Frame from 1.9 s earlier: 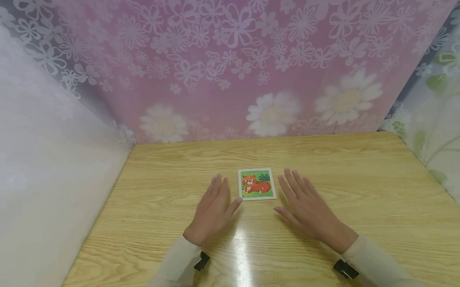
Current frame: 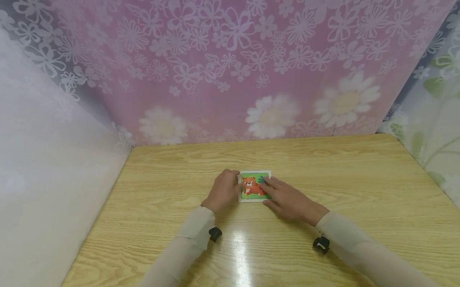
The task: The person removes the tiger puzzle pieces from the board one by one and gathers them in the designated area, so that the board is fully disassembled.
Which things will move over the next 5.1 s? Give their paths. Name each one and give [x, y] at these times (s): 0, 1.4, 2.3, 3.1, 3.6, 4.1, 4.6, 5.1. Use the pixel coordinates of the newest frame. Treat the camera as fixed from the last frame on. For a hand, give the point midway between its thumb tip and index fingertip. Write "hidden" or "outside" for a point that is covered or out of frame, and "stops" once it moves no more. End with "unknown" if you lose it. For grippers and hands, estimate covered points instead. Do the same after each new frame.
green and orange tiger-forehead puzzle piece: [246, 178] [246, 177] [246, 177] [246, 177] [246, 177] [239, 175] [222, 174] [209, 178]
left hand: [247, 179] [248, 177] [248, 177] [248, 176] [247, 175] [241, 172] [222, 173] [211, 177]

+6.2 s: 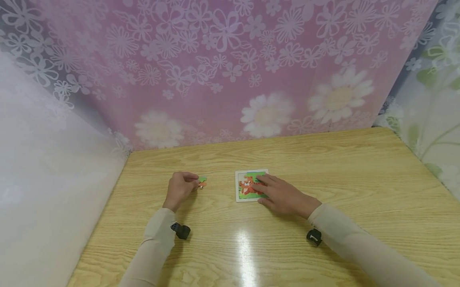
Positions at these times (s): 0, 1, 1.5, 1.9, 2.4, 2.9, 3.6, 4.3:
left hand: [204, 180] [221, 177] [239, 181] [245, 183] [246, 185] [246, 186] [246, 186] [245, 182]

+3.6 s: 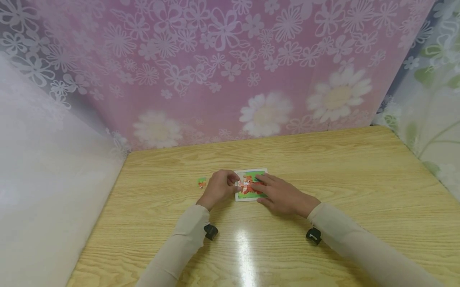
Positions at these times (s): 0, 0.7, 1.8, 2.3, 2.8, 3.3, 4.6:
orange and white tiger-face puzzle piece: [244, 185] [243, 184] [235, 184] [223, 184] [213, 184] [205, 187] [201, 191]
left hand: [245, 185] [244, 182] [235, 180] [223, 180] [214, 181] [206, 185] [203, 190]

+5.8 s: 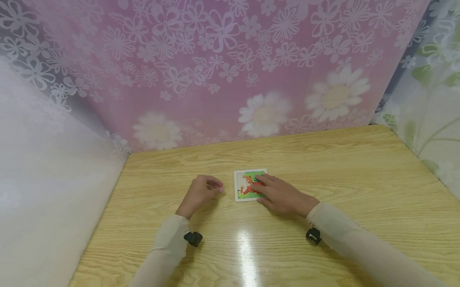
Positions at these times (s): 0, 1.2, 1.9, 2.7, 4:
tiger-paws and grass puzzle piece: [243, 195] [243, 195] [244, 193] [244, 193] [230, 194]
left hand: [228, 188] [245, 194] [245, 194] [245, 191] [232, 191]

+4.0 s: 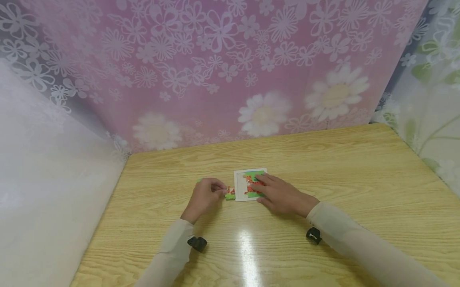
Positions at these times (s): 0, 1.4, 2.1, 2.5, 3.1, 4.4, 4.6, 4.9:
tiger-paws and grass puzzle piece: [230, 194] [200, 203] [201, 204] stops
left hand: [232, 191] [202, 199] [204, 201] [204, 199] [226, 185] [249, 176] stops

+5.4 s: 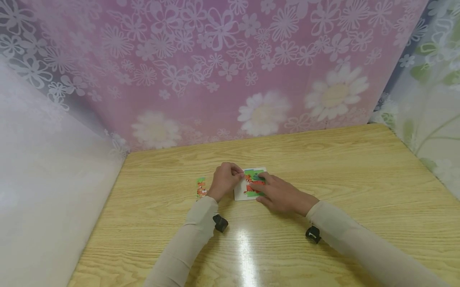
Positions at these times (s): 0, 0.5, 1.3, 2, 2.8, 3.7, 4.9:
green puzzle piece with tiger ear: [249, 173] [235, 173] [216, 177] [214, 180] stops
left hand: [248, 174] [234, 174] [215, 179] [213, 180] [220, 177] [248, 179] [253, 179]

